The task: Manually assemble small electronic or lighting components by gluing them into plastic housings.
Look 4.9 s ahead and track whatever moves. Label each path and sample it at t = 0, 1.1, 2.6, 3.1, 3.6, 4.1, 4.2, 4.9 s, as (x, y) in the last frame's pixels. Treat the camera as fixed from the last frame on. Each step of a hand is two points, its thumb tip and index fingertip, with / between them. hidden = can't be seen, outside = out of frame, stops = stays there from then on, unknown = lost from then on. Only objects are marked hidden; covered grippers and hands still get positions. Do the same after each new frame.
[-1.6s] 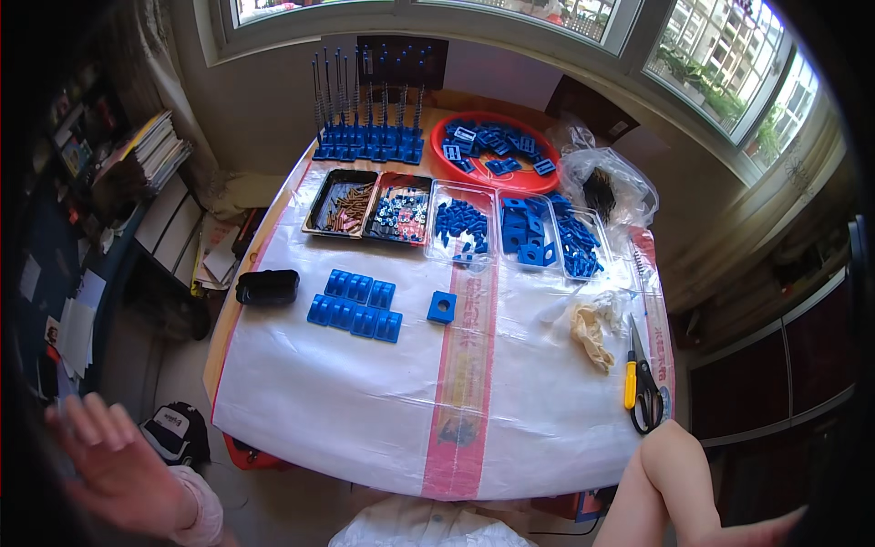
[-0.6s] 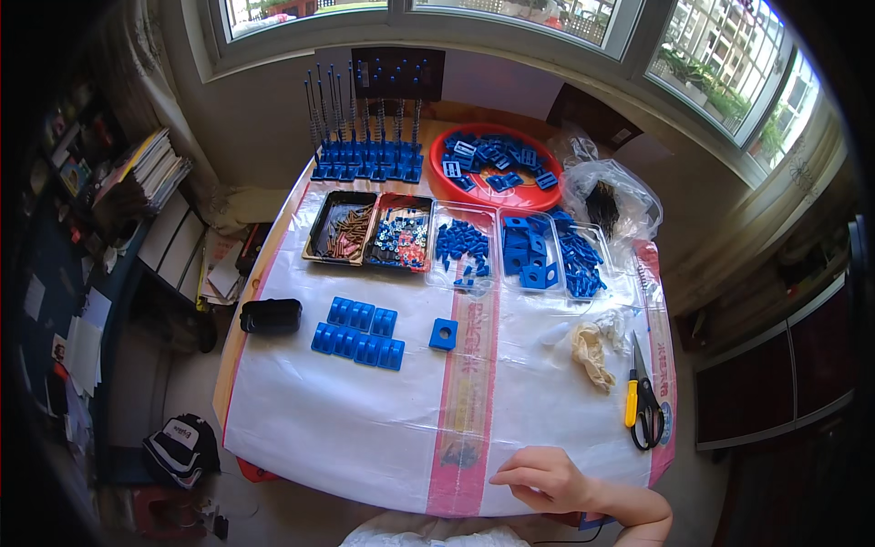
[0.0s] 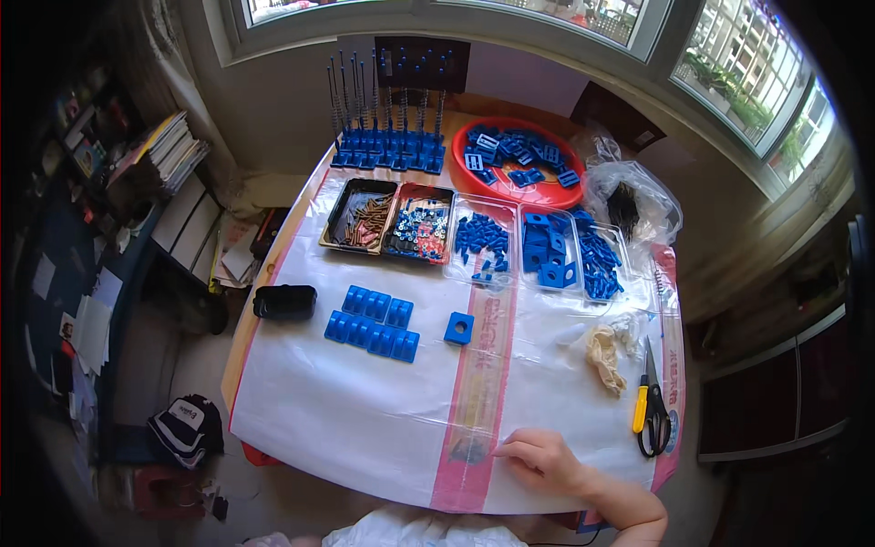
black oblong case: (284, 302) (298, 212) (312, 217) stops
left hand: (365, 508)/(361, 509) (298, 227)/(281, 195) unknown

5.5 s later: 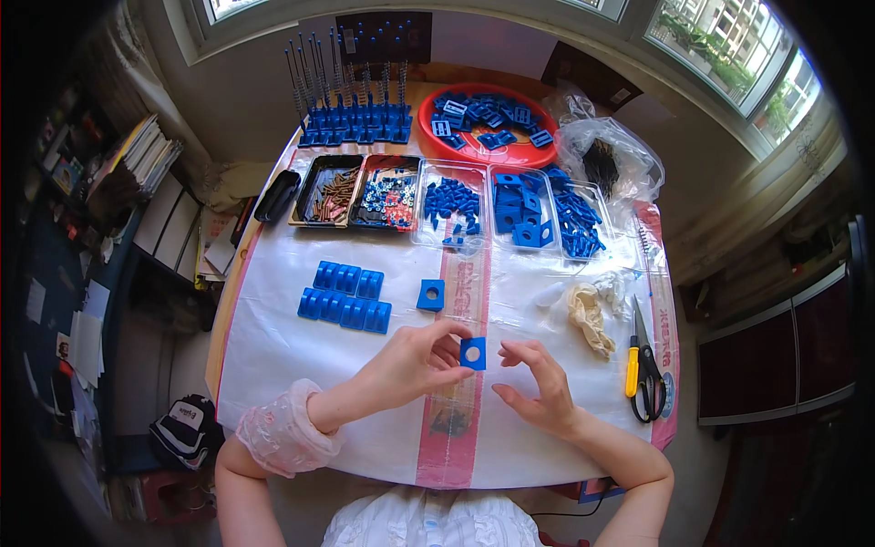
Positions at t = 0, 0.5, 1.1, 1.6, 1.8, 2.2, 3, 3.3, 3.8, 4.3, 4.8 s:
blue square plastic plate with round hole: (473, 353) (489, 365) (495, 368) (474, 337) (472, 334) (473, 336) (437, 343) stops
small translucent glue bottle: (548, 296) (548, 296) (548, 296) (548, 296) (556, 299) (555, 298) (527, 349) (513, 359) (492, 360) (473, 383) (462, 412)
crumpled yellowish tissue: (589, 319) (589, 319) (589, 319) (589, 319) (589, 319) (589, 319) (589, 319) (589, 319) (589, 319) (590, 317) (568, 323)
left hand: (467, 374)/(471, 341) (481, 380)/(485, 348) (483, 358)/(510, 365) (458, 328)/(488, 329) (453, 324)/(486, 329) (459, 329)/(484, 332) (443, 337)/(438, 319) (485, 345)/(487, 324) (485, 316)/(497, 311) (477, 314)/(497, 320) (494, 346)/(507, 351)
right hand: (496, 385)/(503, 346) (497, 385)/(499, 347) (499, 388)/(506, 347) (565, 314)/(582, 281) (550, 311)/(567, 284) (549, 306)/(562, 288) (515, 353)/(535, 343) (497, 362)/(520, 357) (475, 358)/(492, 348) (592, 323)/(595, 314) (565, 332)/(571, 323)

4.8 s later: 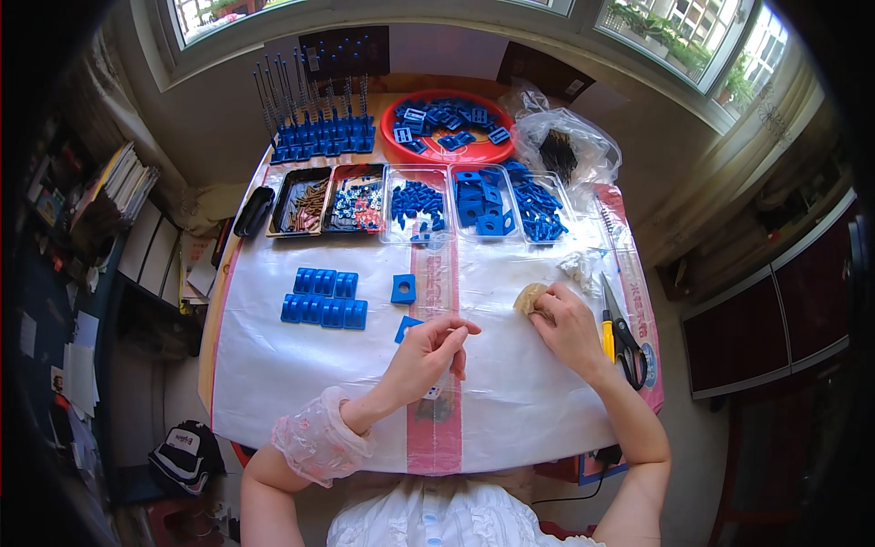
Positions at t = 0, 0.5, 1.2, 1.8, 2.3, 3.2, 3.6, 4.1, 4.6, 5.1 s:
crumpled yellowish tissue: (532, 299) (514, 300) (513, 316) (516, 316) (518, 314) (508, 319) stops
left hand: (466, 331)/(479, 335) (468, 340)/(476, 342) (473, 358)/(478, 358) (470, 357)/(474, 361) (469, 352)/(473, 364) (471, 360)/(474, 372) (472, 361)/(474, 372) (469, 358)/(471, 365) stops
right hand: (535, 314)/(541, 304) (512, 314)/(507, 301) (511, 334)/(511, 322) (513, 334)/(515, 324) (522, 325)/(514, 314) (513, 340)/(507, 328) (509, 337)/(509, 327) (508, 337)/(510, 327) (509, 340)/(512, 331) (506, 330)/(499, 324)

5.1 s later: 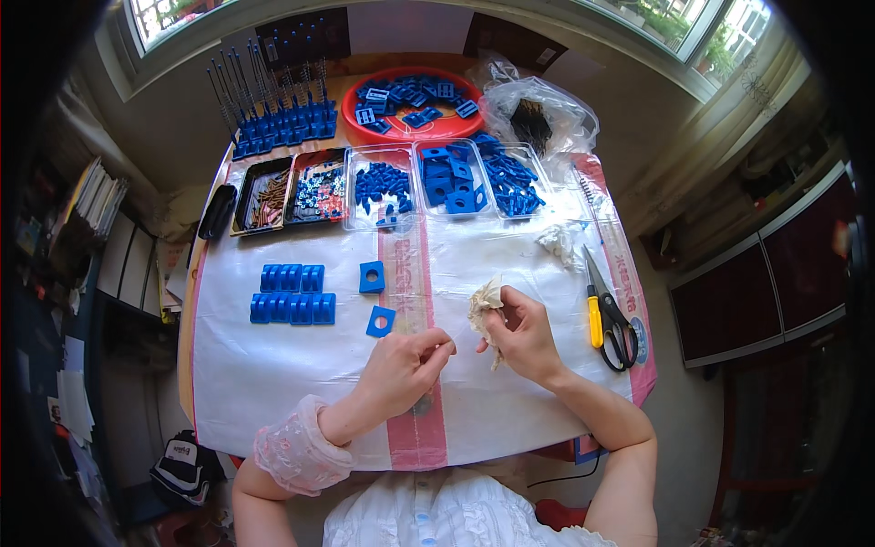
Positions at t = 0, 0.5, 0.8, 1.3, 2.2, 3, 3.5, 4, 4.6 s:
crumpled yellowish tissue: (485, 308) (505, 291) (514, 272) (523, 260) stops
right hand: (484, 314)/(477, 307) (505, 297)/(496, 286) (516, 284)/(515, 276) (538, 266)/(536, 262) (493, 321)/(493, 315) (504, 314)/(504, 307) (497, 326)/(497, 322) stops

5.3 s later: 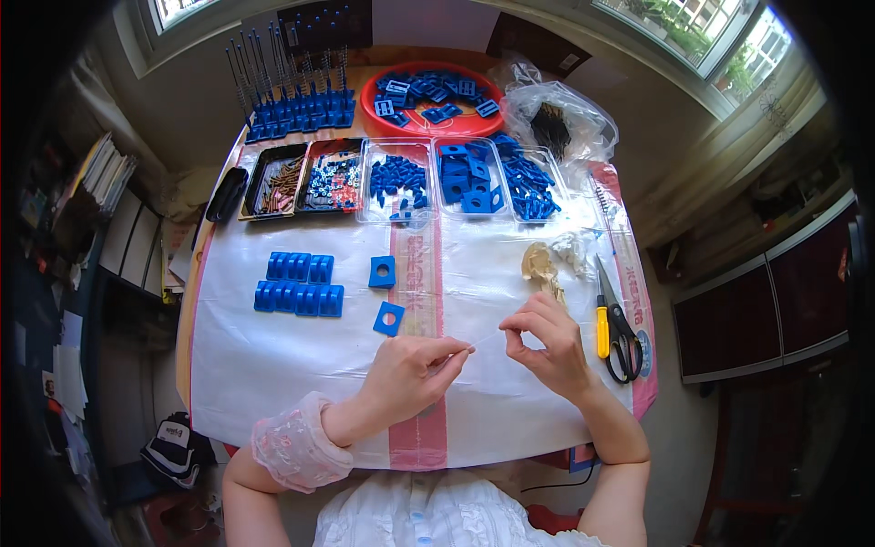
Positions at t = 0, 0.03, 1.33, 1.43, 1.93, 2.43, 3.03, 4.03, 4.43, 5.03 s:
left hand: (462, 356)/(468, 351) (462, 356)/(467, 351) (459, 351)/(465, 353) (457, 350)/(464, 353) (457, 352)/(462, 356) stops
right hand: (511, 334)/(510, 326) (511, 334)/(511, 326) (513, 324)/(506, 312) (512, 323)/(504, 308) (527, 306)/(528, 300) (503, 328)/(507, 319) (509, 330)/(512, 327) (503, 328)/(506, 321) (537, 307)/(535, 300) (652, 319)/(658, 319)

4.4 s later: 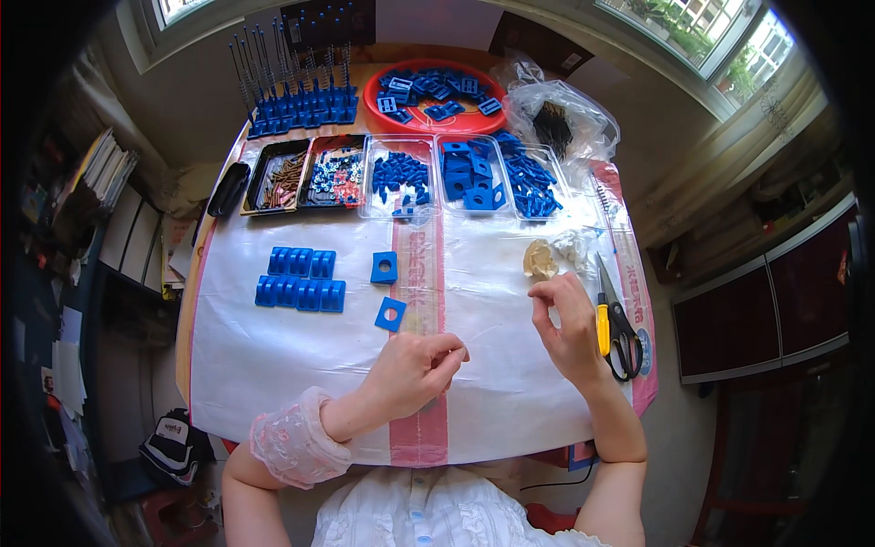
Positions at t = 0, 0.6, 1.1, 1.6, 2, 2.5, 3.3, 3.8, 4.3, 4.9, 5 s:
black-handled scissors: (617, 316) (617, 316) (617, 316) (643, 305) (545, 310) (536, 329) stops
left hand: (458, 352)/(461, 363) (457, 344)/(462, 357) (457, 342)/(464, 355) (454, 335)/(462, 350) (448, 323)/(457, 336) (450, 326)/(459, 336) (451, 328)/(460, 340) stops
right hand: (539, 304)/(537, 296) (653, 317)/(658, 317) (625, 354)/(636, 344) (619, 335)/(637, 319) (551, 343)/(571, 330) (558, 356)/(569, 345) (552, 357)/(567, 346) (548, 360)/(565, 347) (551, 360)/(565, 348) (548, 365)/(564, 355) (550, 365)/(565, 356)

